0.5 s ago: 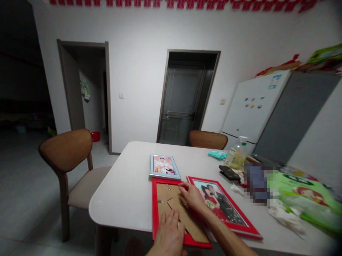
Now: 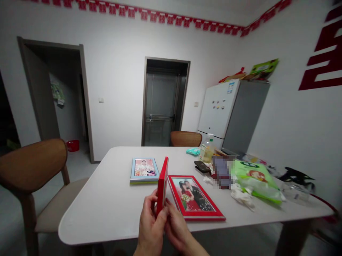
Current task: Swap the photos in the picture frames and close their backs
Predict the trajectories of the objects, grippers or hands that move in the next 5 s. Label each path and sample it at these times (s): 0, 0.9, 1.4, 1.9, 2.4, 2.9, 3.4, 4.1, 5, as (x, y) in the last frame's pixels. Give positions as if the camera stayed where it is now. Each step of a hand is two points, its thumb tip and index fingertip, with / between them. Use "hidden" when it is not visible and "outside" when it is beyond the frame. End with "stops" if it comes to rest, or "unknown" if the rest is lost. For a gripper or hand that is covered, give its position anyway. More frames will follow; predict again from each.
red picture frame with purple photo: (162, 186) (189, 193) (194, 194) stops
light blue picture frame: (145, 169) (145, 169) (144, 170) (139, 183) (150, 200) (145, 210) stops
brown backing board with stand: hidden hidden hidden hidden (148, 198) (143, 209) stops
pink photo with cream backing sheet: (145, 168) (145, 168) (144, 170) (140, 182) hidden hidden hidden hidden hidden
left hand: (164, 204)/(161, 195) (166, 205)/(162, 190) (142, 192)/(139, 189) unknown
right hand: (165, 201)/(159, 196) (186, 181)/(185, 175) (147, 183)/(144, 180) (145, 205)/(141, 193) (164, 195)/(157, 188) (165, 216)/(160, 202) (161, 212)/(157, 201) (155, 200)/(153, 198) (133, 204)/(133, 205)

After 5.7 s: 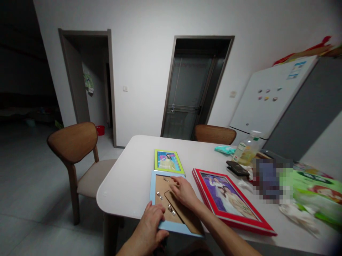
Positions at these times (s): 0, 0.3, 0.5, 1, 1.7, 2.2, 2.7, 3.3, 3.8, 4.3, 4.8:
light blue picture frame: (174, 201) (172, 199) (172, 198) (178, 190) (177, 198) (179, 196) (176, 200) stops
brown backing board with stand: (173, 199) (174, 199) (178, 200) (158, 194) (138, 193) (134, 190) stops
pink photo with cream backing sheet: hidden hidden hidden (177, 184) (176, 196) (176, 187) (146, 190) (148, 195) (153, 176) (180, 195) (176, 197)
left hand: (163, 233)/(167, 220) (164, 232)/(168, 221) (163, 233)/(169, 214) (145, 190)/(143, 183) (136, 189)/(135, 176) (187, 212)/(187, 188) (134, 195)/(132, 185) (137, 206)/(136, 192) (149, 198)/(153, 182) (160, 200)/(157, 186) (167, 223)/(171, 210)
right hand: (173, 185)/(171, 179) (177, 207)/(174, 197) (176, 207)/(174, 194) (168, 198)/(164, 188) (192, 193)/(192, 180) (189, 186)/(192, 173) (191, 196)/(190, 184) (177, 195)/(176, 185) (158, 181)/(161, 167) (187, 191)/(184, 179) (184, 191)/(180, 183)

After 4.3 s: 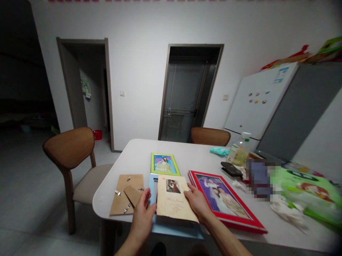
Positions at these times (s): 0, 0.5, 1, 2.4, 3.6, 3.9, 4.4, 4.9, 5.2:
brown backing board with stand: (128, 194) (128, 194) (128, 194) (170, 200) (169, 202) (169, 200) (167, 199) stops
pink photo with cream backing sheet: (175, 198) (171, 200) (170, 202) hidden hidden hidden hidden hidden hidden
left hand: (155, 203)/(152, 190) (163, 226)/(167, 212) (147, 222)/(151, 203) (165, 226)/(166, 215) (165, 238)/(164, 216) (165, 237)/(164, 216) (165, 238)/(164, 217) (165, 238)/(163, 212) (165, 238)/(161, 210)
right hand: (182, 193)/(180, 182) (180, 193)/(176, 185) (171, 194)/(172, 185) (183, 219)/(178, 208) (180, 198)/(177, 198) (160, 199)/(157, 202) (160, 196)/(157, 198) (164, 181)/(164, 183) (165, 180)/(166, 180)

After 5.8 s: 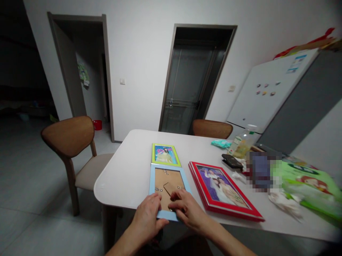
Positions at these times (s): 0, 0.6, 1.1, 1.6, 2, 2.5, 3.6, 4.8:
light blue picture frame: (170, 190) (171, 190) (171, 191) (170, 186) (201, 170) (228, 177) (228, 184) (228, 184)
brown backing board with stand: (170, 188) (171, 190) (170, 191) (170, 185) (193, 163) hidden hidden hidden
lime green picture frame: (166, 155) (166, 155) (166, 155) (166, 155) (166, 155) (166, 155) (165, 165) (162, 181)
blue photo with cream backing sheet: (166, 154) (166, 154) (166, 154) (166, 154) (166, 154) (166, 154) (165, 164) hidden
left hand: (165, 222)/(163, 197) (165, 223)/(164, 198) (164, 225)/(162, 198) (168, 215)/(171, 200) (203, 193)/(197, 189) (217, 193)/(213, 176) (172, 190)/(167, 177) (150, 200)/(143, 184)
right hand: (176, 208)/(169, 209) (171, 180)/(168, 179) (165, 169)/(168, 171) (189, 170)/(185, 170) (198, 187)/(192, 180) (248, 185)/(243, 176) (184, 185)/(181, 173) (170, 194)/(166, 187)

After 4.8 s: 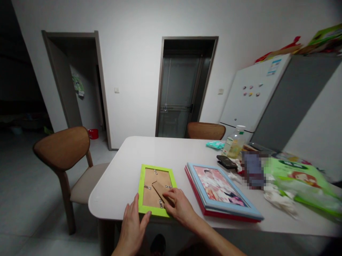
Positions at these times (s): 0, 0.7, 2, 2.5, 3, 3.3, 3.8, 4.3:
lime green picture frame: (158, 190) (160, 192) (162, 193) (165, 192) (165, 193) (167, 191) stops
brown backing board with stand: (158, 188) (160, 190) (162, 191) (164, 191) (165, 192) (166, 190) (168, 187) (168, 187)
left hand: (146, 211)/(139, 194) (149, 217)/(151, 210) (151, 222)/(148, 212) (155, 223)/(152, 211) (154, 222)/(153, 211) (156, 217)/(156, 208) (166, 216)/(164, 201) (165, 209)/(161, 191)
right hand: (166, 203)/(162, 196) (162, 207)/(157, 210) unknown

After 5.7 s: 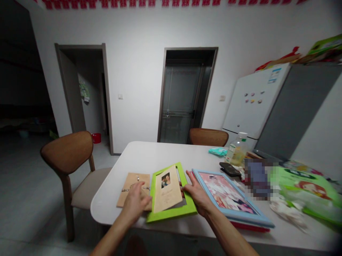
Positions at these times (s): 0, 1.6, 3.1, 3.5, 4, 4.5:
lime green picture frame: (170, 192) (177, 203) (174, 204) stops
brown backing board with stand: (135, 191) (132, 190) (132, 190) (132, 190) (129, 184) (170, 197)
blue photo with cream backing sheet: (168, 188) (145, 196) (172, 199) (170, 200) (173, 200) hidden
left hand: (147, 197)/(144, 183) (143, 218)/(153, 199) (167, 235)/(169, 219) (144, 219)/(147, 202) (123, 205)/(127, 189) (167, 220)/(168, 203)
right hand: (183, 188)/(187, 173) (158, 194)/(160, 180) (181, 190)/(181, 191) (163, 192)/(163, 187) (139, 197)/(136, 186) (186, 207)/(178, 201)

